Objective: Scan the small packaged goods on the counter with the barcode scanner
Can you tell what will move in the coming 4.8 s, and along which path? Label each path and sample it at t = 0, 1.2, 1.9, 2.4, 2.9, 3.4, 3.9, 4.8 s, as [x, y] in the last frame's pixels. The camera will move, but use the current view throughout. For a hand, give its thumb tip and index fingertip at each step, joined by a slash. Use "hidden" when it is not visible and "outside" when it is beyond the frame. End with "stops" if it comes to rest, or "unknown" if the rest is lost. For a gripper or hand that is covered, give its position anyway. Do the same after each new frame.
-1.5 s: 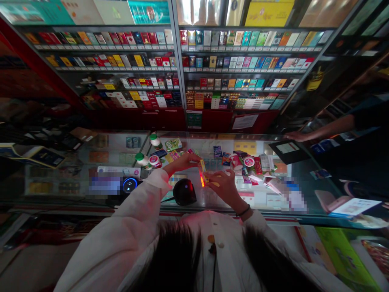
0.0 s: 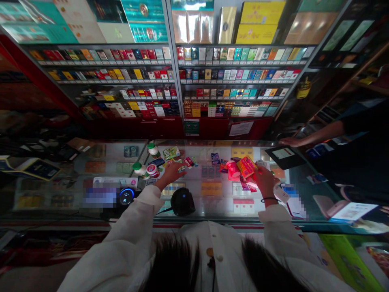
yellow and pink candy packet: [182, 168] [177, 170] [178, 170] [197, 171] [198, 185] [214, 181] [237, 186] [235, 187]
left hand: [184, 172]/[186, 164] [172, 173]/[179, 169] [175, 175]/[183, 163] [194, 171]/[202, 160] [195, 174]/[198, 170] [190, 172]/[195, 164] [178, 174]/[181, 166] [174, 177]/[178, 169]
right hand: [256, 167]/[253, 168] [218, 183]/[215, 179] [209, 183]/[208, 172] [208, 167]/[206, 162] [207, 184]/[202, 179] [223, 183]/[219, 176] [249, 193]/[246, 187] [239, 192]/[241, 181]

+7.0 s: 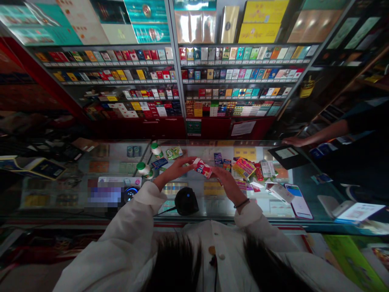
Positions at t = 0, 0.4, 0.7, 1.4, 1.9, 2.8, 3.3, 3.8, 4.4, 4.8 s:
pink and white gum bottle: [202, 168] [205, 165] [205, 166] [201, 173] [203, 181] [210, 178] [238, 174] [234, 179] stops
dark blue candy packet: [159, 163] [159, 163] [159, 163] [159, 163] [159, 163] [159, 163] [159, 163] [159, 163] [162, 163] [174, 164]
left hand: [197, 165]/[200, 160] [199, 163]/[202, 158] [199, 165]/[201, 159] [195, 171]/[200, 163] [198, 180]/[203, 175] [206, 174]/[208, 173] [202, 169]/[204, 161] [173, 171]/[171, 162] [164, 167]/[160, 163] [176, 168]/[171, 164]
right hand: [213, 168]/[208, 172] [207, 173]/[210, 165] [210, 174]/[211, 169] [207, 180]/[208, 174] [209, 190]/[208, 185] [214, 188]/[217, 182] [237, 180]/[243, 176] [233, 184]/[241, 181] [233, 184]/[245, 172] [221, 180]/[227, 165]

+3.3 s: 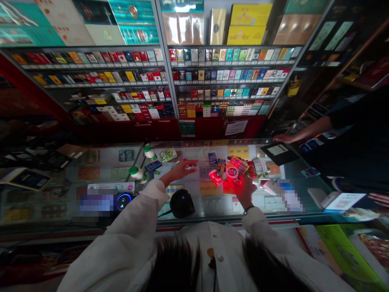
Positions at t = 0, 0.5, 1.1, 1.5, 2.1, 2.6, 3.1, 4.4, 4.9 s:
dark blue candy packet: [154, 166] [154, 166] [155, 166] [168, 167] [189, 175] [192, 172] [196, 172] [230, 170] [228, 169]
light green gum pack: hidden [181, 165] [181, 165] [181, 165] hidden hidden hidden [180, 166] [192, 167]
left hand: [197, 170]/[198, 162] [167, 174]/[165, 165] [157, 170]/[154, 167] [170, 171]/[165, 167] [182, 172]/[185, 172] [181, 170]/[185, 175] [185, 174]/[188, 163] [177, 172]/[179, 171] [190, 173]/[190, 171]
right hand: [232, 179]/[237, 174] [228, 183]/[235, 180] [228, 183]/[239, 170] [216, 180]/[221, 165] [200, 176]/[199, 171] [203, 172]/[204, 169] [207, 169]/[205, 173] [231, 169]/[236, 162] [200, 172]/[200, 169]

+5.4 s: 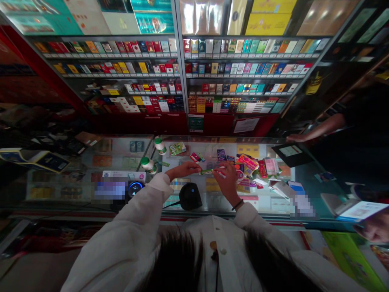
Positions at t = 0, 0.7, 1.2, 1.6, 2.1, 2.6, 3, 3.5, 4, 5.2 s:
light green gum pack: [207, 171] [206, 185] [203, 189] [203, 187] [208, 175] [221, 165] [250, 162] [251, 162] hidden [252, 164]
red gum pack: [195, 158] [195, 158] [195, 158] [195, 158] [195, 158] [195, 158] [195, 158] [195, 158] [192, 159] [210, 167]
left hand: [202, 171]/[201, 174] [204, 179]/[204, 180] [202, 184]/[203, 184] [202, 183]/[203, 183] [204, 170]/[199, 175] [204, 167]/[203, 170] [191, 166]/[190, 164] [188, 165]/[192, 159] [190, 166]/[191, 165] [205, 163]/[206, 165]
right hand: [215, 170]/[214, 171] [211, 189]/[213, 190] [208, 194]/[209, 196] [207, 194]/[209, 195] [216, 178]/[216, 177] [227, 168]/[229, 167] [253, 169]/[254, 167] [251, 166]/[257, 162] [238, 171]/[239, 165] [217, 170]/[217, 170]

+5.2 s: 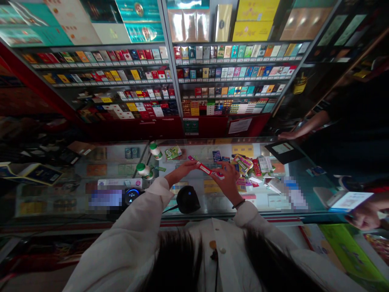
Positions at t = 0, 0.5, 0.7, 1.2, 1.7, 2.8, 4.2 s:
red gum pack: [205, 169] [203, 180] [200, 185] [205, 179] [225, 170] [257, 164] [256, 166]
left hand: [201, 165]/[202, 167] [198, 176]/[199, 176] [197, 180]/[199, 179] [201, 175]/[202, 174] [212, 170]/[213, 164] [196, 171]/[197, 163] [183, 169]/[184, 166]
right hand: [212, 172]/[212, 171] [209, 183]/[209, 183] [205, 189]/[206, 189] [212, 181]/[212, 180] [229, 172]/[230, 169] [257, 164]/[260, 162] [200, 174]/[198, 165]

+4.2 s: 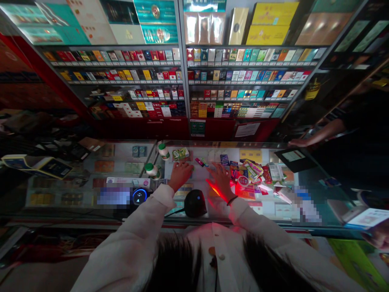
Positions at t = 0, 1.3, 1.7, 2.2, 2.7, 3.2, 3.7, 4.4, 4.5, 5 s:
green and blue gum pack: hidden [220, 172] [220, 174] [216, 191] [243, 180] [267, 171] stops
white gum bottle with green cap: [151, 170] [151, 170] [151, 170] [151, 170] [151, 170] [151, 170] [151, 170] [140, 172] [137, 173] [198, 167]
left hand: [191, 171]/[192, 168] [211, 171]/[213, 168] [211, 172]/[213, 170] [199, 173]/[204, 167] [194, 171]/[197, 167] [189, 174]/[192, 169] [180, 176]/[180, 169] [154, 169]/[151, 163] [153, 170]/[152, 165] [187, 167]/[188, 156]
right hand: [208, 178]/[207, 168] [228, 170]/[226, 172] [228, 175]/[225, 176] [218, 191]/[220, 191] unknown

